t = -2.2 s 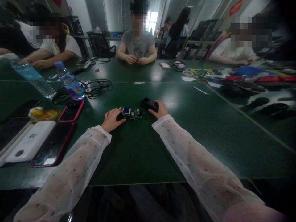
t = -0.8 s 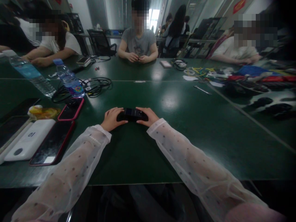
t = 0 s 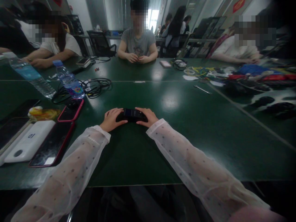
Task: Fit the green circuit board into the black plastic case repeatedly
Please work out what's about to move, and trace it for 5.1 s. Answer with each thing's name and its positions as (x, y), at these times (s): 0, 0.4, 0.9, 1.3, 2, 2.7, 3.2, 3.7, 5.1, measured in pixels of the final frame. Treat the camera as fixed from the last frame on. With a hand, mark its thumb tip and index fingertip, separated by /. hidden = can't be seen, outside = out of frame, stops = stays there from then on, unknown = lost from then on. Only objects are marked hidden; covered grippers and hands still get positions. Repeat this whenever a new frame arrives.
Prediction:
black plastic case: (135, 115) (135, 115) (135, 115) (135, 115) (135, 115) (136, 115) (136, 115) (149, 101) (146, 105)
right hand: (138, 122)/(135, 109) (138, 123)/(135, 108) (137, 123)/(135, 108) (138, 123)/(135, 108) (137, 123)/(137, 106) (139, 122)/(138, 111) (138, 121)/(138, 111) (149, 106)/(153, 99) (147, 111)/(151, 103)

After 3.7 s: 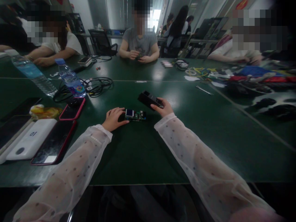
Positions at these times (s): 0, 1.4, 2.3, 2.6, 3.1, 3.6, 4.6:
black plastic case: (151, 101) (148, 105) (148, 105) (148, 105) (148, 105) (137, 110) (137, 115)
right hand: (151, 105)/(155, 99) (148, 111)/(153, 103) (148, 111)/(152, 101) (148, 110)/(152, 101) (149, 109)/(152, 101) (141, 115)/(142, 103) (140, 122)/(138, 110)

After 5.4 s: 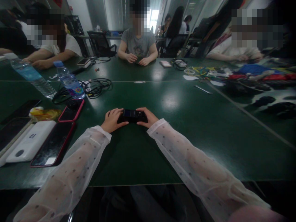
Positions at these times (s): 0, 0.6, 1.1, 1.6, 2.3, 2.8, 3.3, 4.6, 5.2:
black plastic case: (135, 115) (135, 115) (135, 115) (135, 115) (137, 114) (149, 103) (147, 105) stops
right hand: (138, 123)/(136, 110) (139, 123)/(136, 111) (138, 123)/(136, 110) (138, 123)/(136, 110) (138, 121)/(139, 109) (149, 110)/(153, 100) (148, 112)/(150, 102) stops

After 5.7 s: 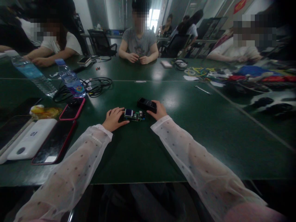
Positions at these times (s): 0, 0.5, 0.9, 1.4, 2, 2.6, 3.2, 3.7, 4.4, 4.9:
black plastic case: (147, 105) (147, 105) (147, 105) (147, 103) (137, 114) (136, 114) (136, 114) (136, 115) (136, 115) (137, 113)
right hand: (148, 112)/(151, 101) (148, 111)/(151, 101) (148, 111)/(151, 101) (148, 109)/(152, 99) (139, 122)/(137, 109) stops

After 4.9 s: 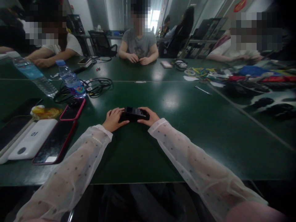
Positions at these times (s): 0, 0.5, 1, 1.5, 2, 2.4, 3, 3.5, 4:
black plastic case: (137, 113) (150, 102) (147, 105) stops
right hand: (138, 121)/(138, 109) (150, 108)/(155, 99) (148, 112)/(151, 101) stops

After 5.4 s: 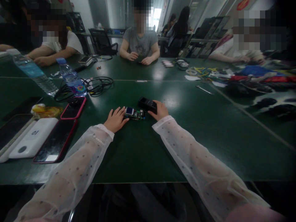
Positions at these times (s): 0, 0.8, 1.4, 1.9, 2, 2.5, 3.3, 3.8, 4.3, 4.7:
black plastic case: (148, 105) (148, 103) (138, 109) (137, 110) (136, 113) (137, 113) (137, 113) (137, 113) (138, 113) (150, 99)
right hand: (149, 112)/(152, 101) (148, 109)/(152, 101) (140, 116)/(141, 103) (140, 117)/(140, 104) (139, 120)/(138, 106) (140, 121)/(138, 107) (139, 120)/(138, 107) (140, 121)/(138, 107) (139, 120)/(139, 108) (150, 106)/(155, 96)

